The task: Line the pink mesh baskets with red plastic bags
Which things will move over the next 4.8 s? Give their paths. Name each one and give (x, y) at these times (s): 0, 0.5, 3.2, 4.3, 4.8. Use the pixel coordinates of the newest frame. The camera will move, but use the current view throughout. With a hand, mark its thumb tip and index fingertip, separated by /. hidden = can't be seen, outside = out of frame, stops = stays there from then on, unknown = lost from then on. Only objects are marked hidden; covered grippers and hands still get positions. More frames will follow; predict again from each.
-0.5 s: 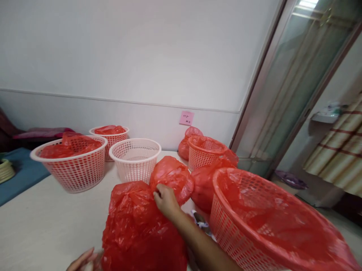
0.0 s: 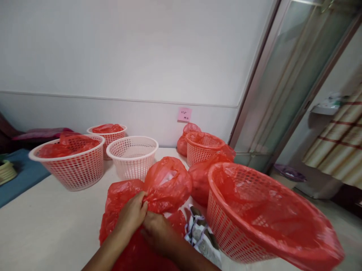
red plastic bag: (167, 184) (162, 185) (143, 120) (127, 146) (127, 146)
crumpled red plastic bag: (123, 197) (123, 197) hidden (159, 199) (169, 187)
crumpled red plastic bag: (139, 248) (139, 248) hidden (160, 240) (162, 225)
left hand: (146, 200)/(147, 195) (137, 189)/(138, 189) unknown
right hand: (149, 222)/(143, 220) (173, 175)/(172, 175) (141, 120)/(144, 118) (156, 241)/(156, 217) (169, 208)/(166, 198)

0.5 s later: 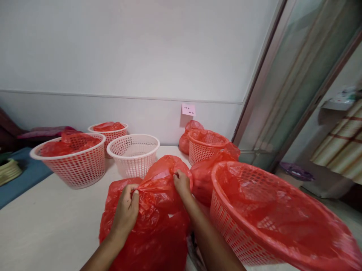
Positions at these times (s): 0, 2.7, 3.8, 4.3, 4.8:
pale pink mesh basket: (134, 156) (134, 156) (134, 156) (134, 156) (132, 171)
red plastic bag: (163, 184) (143, 117) (127, 145) (127, 145) (125, 153)
crumpled red plastic bag: (119, 196) hidden (160, 198) (171, 186) (171, 185)
crumpled red plastic bag: (150, 242) hidden (161, 240) (163, 224) (168, 225)
right hand: (174, 174)/(174, 174) (141, 117)/(144, 116) (158, 241)/(157, 217) (170, 207)/(168, 197) (169, 205)/(169, 192)

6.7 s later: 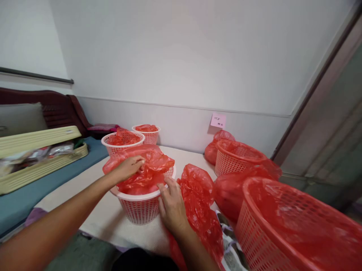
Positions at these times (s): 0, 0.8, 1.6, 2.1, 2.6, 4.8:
pale pink mesh basket: (141, 196) (143, 197) (142, 197) (143, 197) (141, 197) (107, 184)
red plastic bag: hidden (144, 170) (149, 170) (151, 170) (143, 171) (112, 155)

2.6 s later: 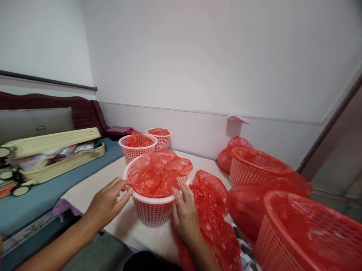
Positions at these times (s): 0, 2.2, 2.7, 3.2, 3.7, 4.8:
pale pink mesh basket: (155, 199) (125, 183) stops
red plastic bag: (157, 173) (131, 156) stops
crumpled red plastic bag: (219, 243) (219, 243) (219, 243) outside (203, 238) (163, 207)

